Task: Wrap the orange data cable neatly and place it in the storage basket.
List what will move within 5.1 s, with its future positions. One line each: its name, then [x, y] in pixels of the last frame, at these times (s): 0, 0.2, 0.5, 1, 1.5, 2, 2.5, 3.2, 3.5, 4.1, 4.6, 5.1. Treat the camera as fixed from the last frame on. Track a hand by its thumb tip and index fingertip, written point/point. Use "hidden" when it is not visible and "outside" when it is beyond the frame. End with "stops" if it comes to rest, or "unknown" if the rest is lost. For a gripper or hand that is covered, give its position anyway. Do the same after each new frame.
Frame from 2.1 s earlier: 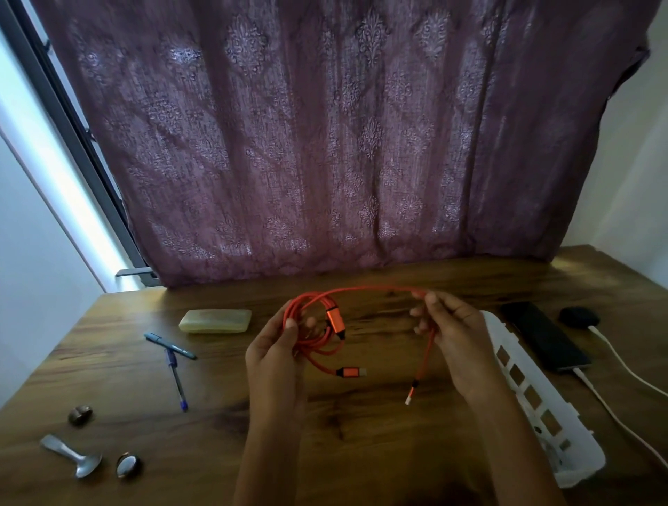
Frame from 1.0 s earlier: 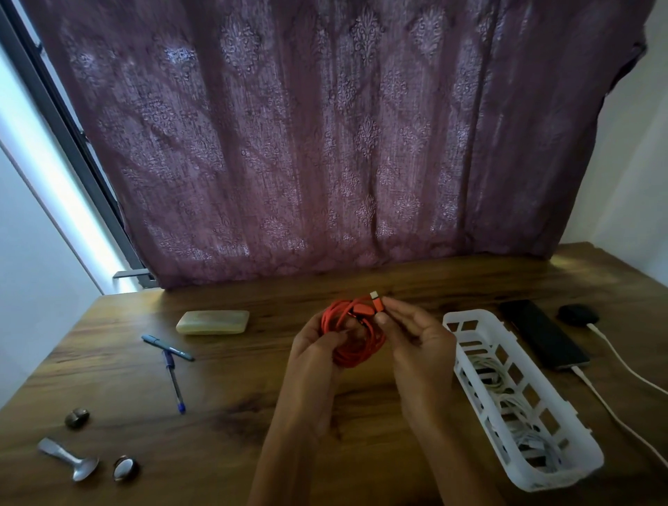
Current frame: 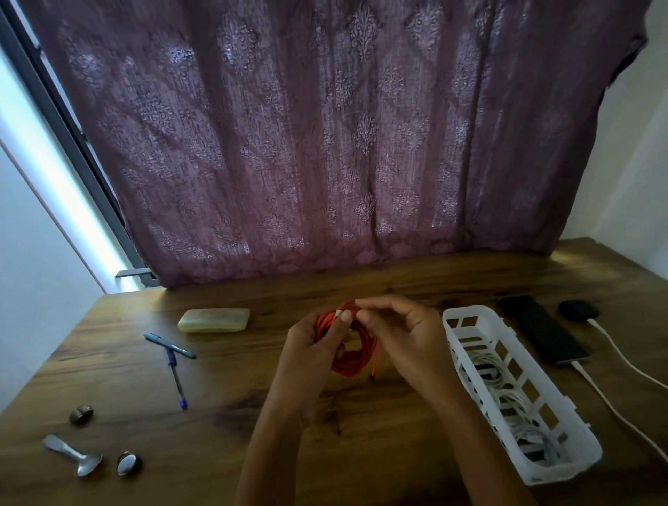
orange data cable: [349, 340] [353, 343] [354, 349] [345, 331] [357, 344] [355, 332] [347, 330] [352, 337] [326, 325] [332, 328] [327, 334] [343, 353]
left hand: [350, 312]/[357, 318] [350, 317]/[358, 329] [359, 321]/[357, 329] [344, 313]/[347, 299] [338, 305]/[361, 308] [325, 301]/[354, 298] [320, 305]/[349, 300] [319, 316]/[355, 317] [296, 308]/[327, 310] [300, 311]/[329, 303] [300, 328]/[323, 319] [336, 319]/[356, 332]
right hand: [364, 309]/[357, 296] [365, 304]/[348, 299] [348, 288]/[343, 291] [360, 291]/[352, 296] [356, 303]/[347, 307] [372, 297]/[360, 289] [350, 326]/[354, 313] [367, 318]/[349, 318] [348, 325]/[355, 329] [369, 296]/[369, 321] [366, 315]/[352, 320] [357, 312]/[349, 317]

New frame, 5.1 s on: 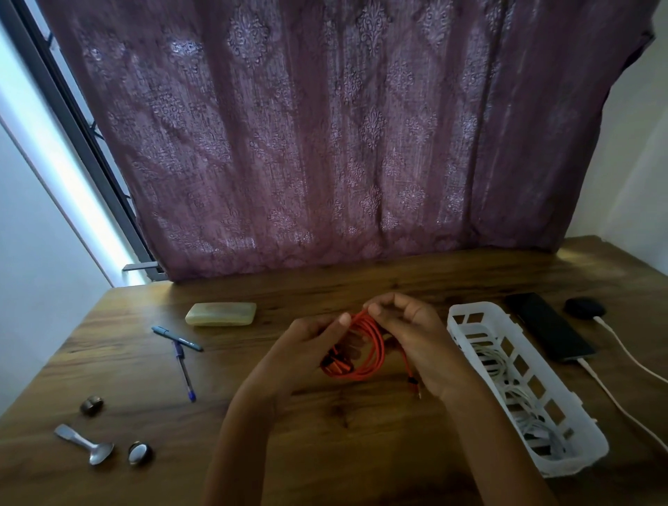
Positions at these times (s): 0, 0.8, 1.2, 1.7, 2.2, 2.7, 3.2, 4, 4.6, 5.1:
orange data cable: [354, 346] [352, 342] [350, 342] [332, 330] [341, 323] [333, 325] [323, 327] [370, 358] [373, 355] [367, 360]
left hand: [348, 313]/[367, 326] [333, 320]/[352, 334] [328, 319]/[349, 325] [314, 308]/[335, 315] [320, 306]/[339, 299] [309, 308]/[328, 304] [297, 312]/[318, 309] [349, 326]/[370, 332] [350, 328]/[368, 326] [346, 319]/[368, 319]
right hand: [369, 306]/[360, 311] [355, 336]/[355, 325] [355, 334]/[352, 331] [338, 328]/[345, 326] [362, 313]/[357, 321] [376, 315]/[373, 320] [369, 335]/[370, 326] [392, 317]/[382, 325] [373, 340]/[379, 327] [378, 353]/[375, 340]

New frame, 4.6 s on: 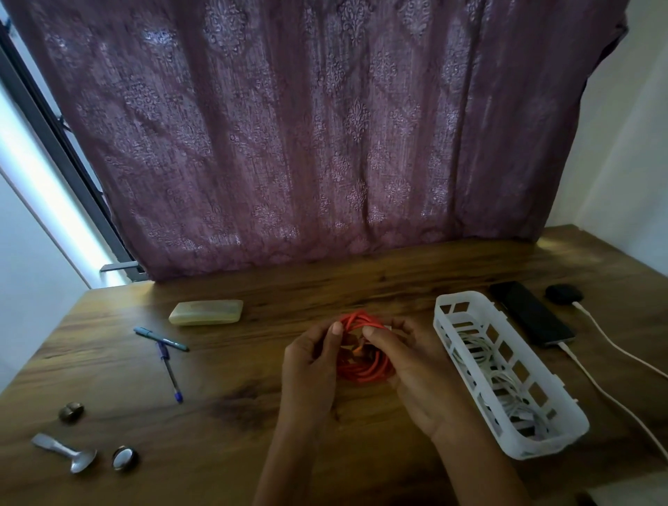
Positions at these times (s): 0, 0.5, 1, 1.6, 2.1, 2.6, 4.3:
orange data cable: [362, 347] [356, 352] [389, 343] [481, 316] [475, 307] [468, 309] [465, 309]
left hand: [339, 321]/[357, 318] [335, 312]/[357, 311] [372, 311]/[387, 321] [455, 329]/[456, 332] [464, 331]/[450, 317] [463, 336]/[450, 317] [473, 339]/[453, 317]
right hand: [362, 332]/[368, 319] [368, 345]/[364, 332] [402, 333]/[405, 328] [497, 315]/[500, 326] [474, 316]/[471, 324] [469, 325]/[467, 329] [460, 325]/[459, 305]

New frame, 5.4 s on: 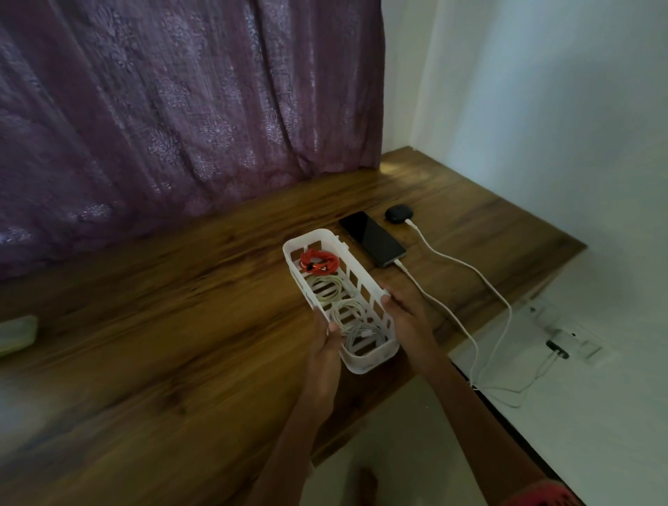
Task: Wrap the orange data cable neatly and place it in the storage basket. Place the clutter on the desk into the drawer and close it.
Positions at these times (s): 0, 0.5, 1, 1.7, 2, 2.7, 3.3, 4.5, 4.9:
orange data cable: [318, 262] [389, 173] [459, 155] [459, 165] [458, 166] [458, 166] [458, 166] hidden hidden
white plastic storage basket: [339, 300] [405, 213] [471, 186] [474, 190] [481, 186] [484, 182] [479, 188] stops
left hand: [334, 322]/[326, 306] [421, 231]/[408, 205] [501, 196]/[480, 179] [497, 199]/[473, 185] [499, 199]/[474, 186] [501, 188]/[474, 181] [427, 229]/[382, 207] outside outside
right hand: [382, 297]/[376, 287] [469, 198]/[457, 194] [521, 179]/[518, 169] [518, 181]/[519, 172] [508, 198]/[532, 185] [503, 202]/[520, 191] [430, 206]/[435, 192] outside outside

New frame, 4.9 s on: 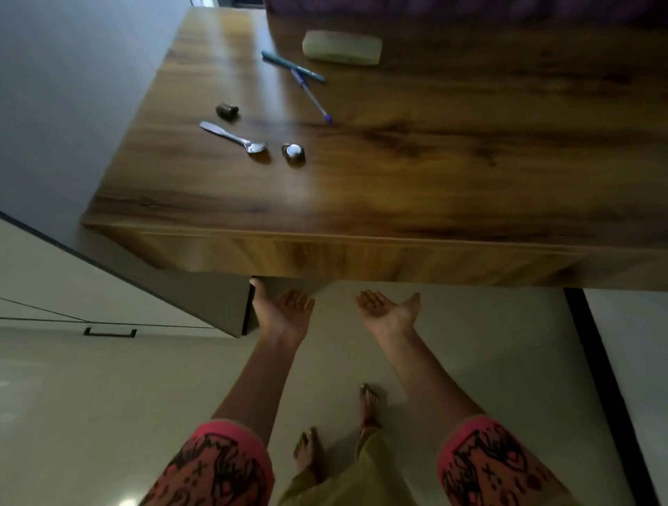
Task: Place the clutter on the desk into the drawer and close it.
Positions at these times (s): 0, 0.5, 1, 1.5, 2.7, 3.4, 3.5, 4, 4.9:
wooden desk drawer: [350, 259] [352, 263] [355, 290] [359, 346] [349, 341] stops
metal spoon: [234, 138] [234, 138] [234, 138] [234, 138] [234, 138] [234, 138] [234, 138] [237, 144] [469, 353]
small round silver-topped knob: [293, 152] [293, 152] [293, 152] [293, 152] [293, 152] [293, 152] [293, 152] [295, 155] [529, 375]
left hand: [257, 272]/[291, 289] [235, 255]/[272, 275] [223, 327]/[264, 332] [199, 451]/[256, 427] outside [225, 202]/[222, 182] [234, 184]/[228, 157] [257, 166]/[265, 154] [476, 361]/[475, 370]
right hand: [411, 288]/[372, 293] [425, 275]/[376, 288] [431, 343]/[377, 346] [439, 459]/[384, 430] outside [284, 184]/[296, 163] [282, 169]/[295, 139] [290, 165]/[287, 150] [510, 373]/[517, 354]

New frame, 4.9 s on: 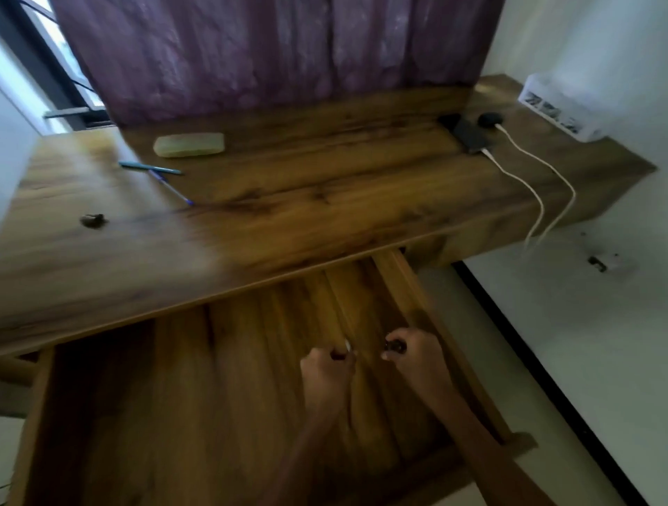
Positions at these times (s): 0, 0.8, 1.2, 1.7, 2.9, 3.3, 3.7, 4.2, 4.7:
metal spoon: [348, 347] [392, 395] stops
small round silver-topped knob: [397, 346] [404, 370] hidden hidden [411, 370] stops
small dark metal knob: [93, 220] [93, 220] [93, 220] [93, 220] [92, 262] [225, 370] [288, 429] [298, 431] [283, 433]
clear ballpoint pen with blue cap: [170, 187] [170, 187] [170, 187] [170, 187] [174, 236] [279, 342] [339, 384] [342, 387] hidden
left hand: [351, 351]/[352, 359] [383, 366]/[378, 377] [317, 331]/[319, 347] [109, 245]/[110, 255] [118, 273]/[99, 254] [243, 383]/[232, 357] [297, 434]/[294, 398] [298, 433]/[287, 396] [142, 295]/[140, 280]
right hand: [381, 350]/[384, 334] [404, 365]/[400, 357] [341, 325]/[344, 310] [164, 247]/[175, 230] [182, 255]/[181, 252] [286, 372]/[287, 353] [351, 413]/[350, 406] [343, 402]/[346, 402] [207, 262]/[212, 259]

